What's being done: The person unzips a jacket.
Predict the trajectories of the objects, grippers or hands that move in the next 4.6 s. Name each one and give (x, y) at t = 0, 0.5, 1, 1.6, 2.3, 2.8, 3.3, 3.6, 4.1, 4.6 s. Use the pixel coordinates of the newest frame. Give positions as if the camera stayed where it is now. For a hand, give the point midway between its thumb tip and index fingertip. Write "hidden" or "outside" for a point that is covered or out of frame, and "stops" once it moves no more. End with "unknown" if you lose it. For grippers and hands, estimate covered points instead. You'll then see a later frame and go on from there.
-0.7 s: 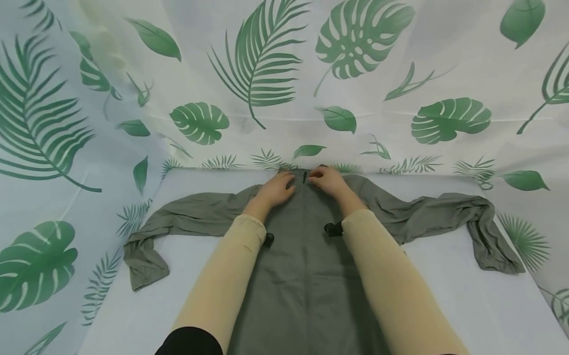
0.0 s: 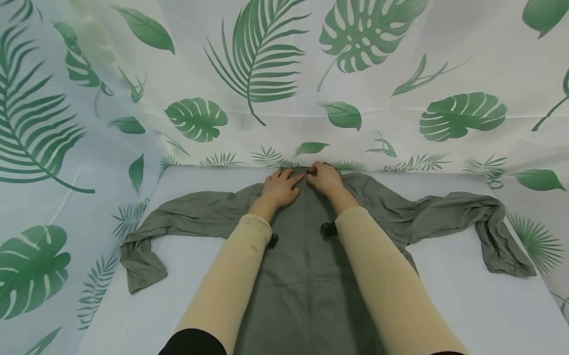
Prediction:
right hand: (320, 173) (321, 171) (318, 170) (318, 172) (319, 175) (319, 181) (319, 181) (319, 182) (319, 186) (320, 190)

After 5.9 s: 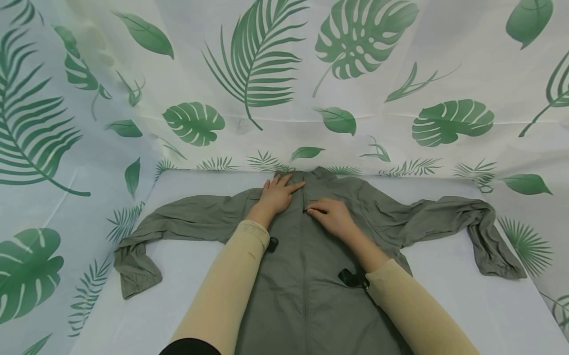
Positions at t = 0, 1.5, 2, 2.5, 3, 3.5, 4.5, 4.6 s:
left hand: (308, 187) (312, 211) (310, 221) stops
right hand: (316, 210) (317, 224) (317, 225) (316, 226) (316, 227) (316, 230) (318, 254) (318, 257)

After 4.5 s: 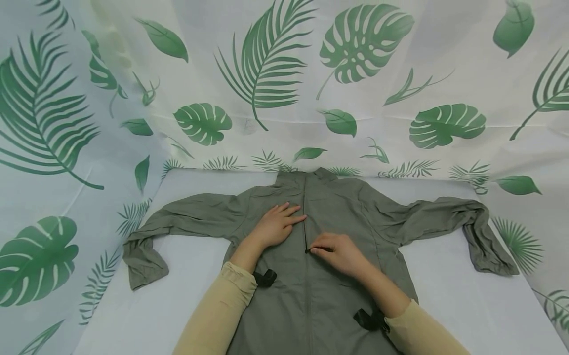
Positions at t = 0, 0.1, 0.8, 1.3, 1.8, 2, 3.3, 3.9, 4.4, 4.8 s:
right hand: (319, 250) (319, 253) (321, 263) (320, 251) (321, 244) (320, 246) (321, 250) (322, 258) (322, 270) (324, 279)

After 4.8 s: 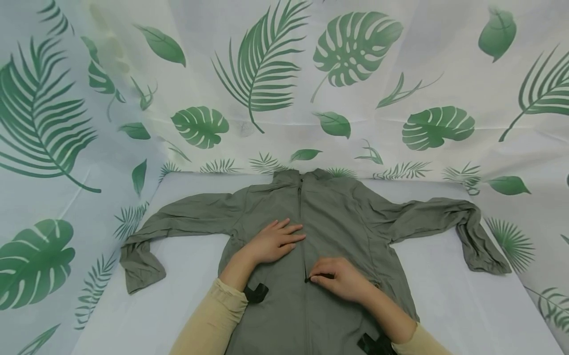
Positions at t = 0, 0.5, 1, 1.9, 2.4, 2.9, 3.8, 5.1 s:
right hand: (318, 278) (318, 282) (319, 291) (321, 304) (321, 304) (321, 304) (321, 284) (323, 313)

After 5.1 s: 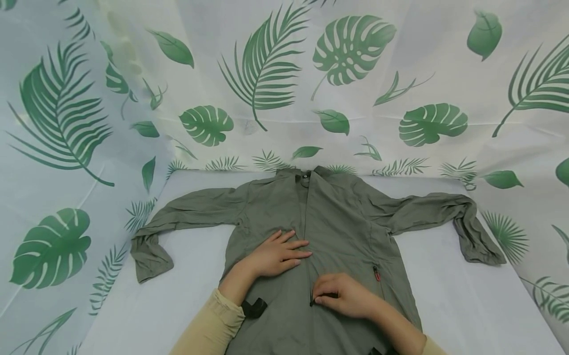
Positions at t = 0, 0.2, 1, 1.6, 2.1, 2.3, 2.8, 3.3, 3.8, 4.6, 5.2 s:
right hand: (324, 301) (324, 305) (324, 301) (324, 281) (324, 284) (323, 289) (325, 302) (325, 323) (326, 334) (326, 333) (328, 338)

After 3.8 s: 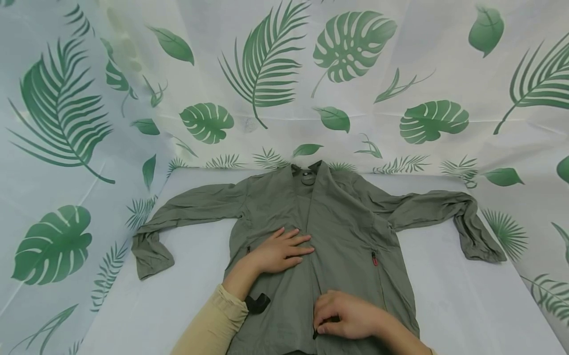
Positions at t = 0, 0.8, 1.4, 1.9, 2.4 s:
right hand: (326, 330) (326, 330) (328, 335) (329, 346) (330, 344)

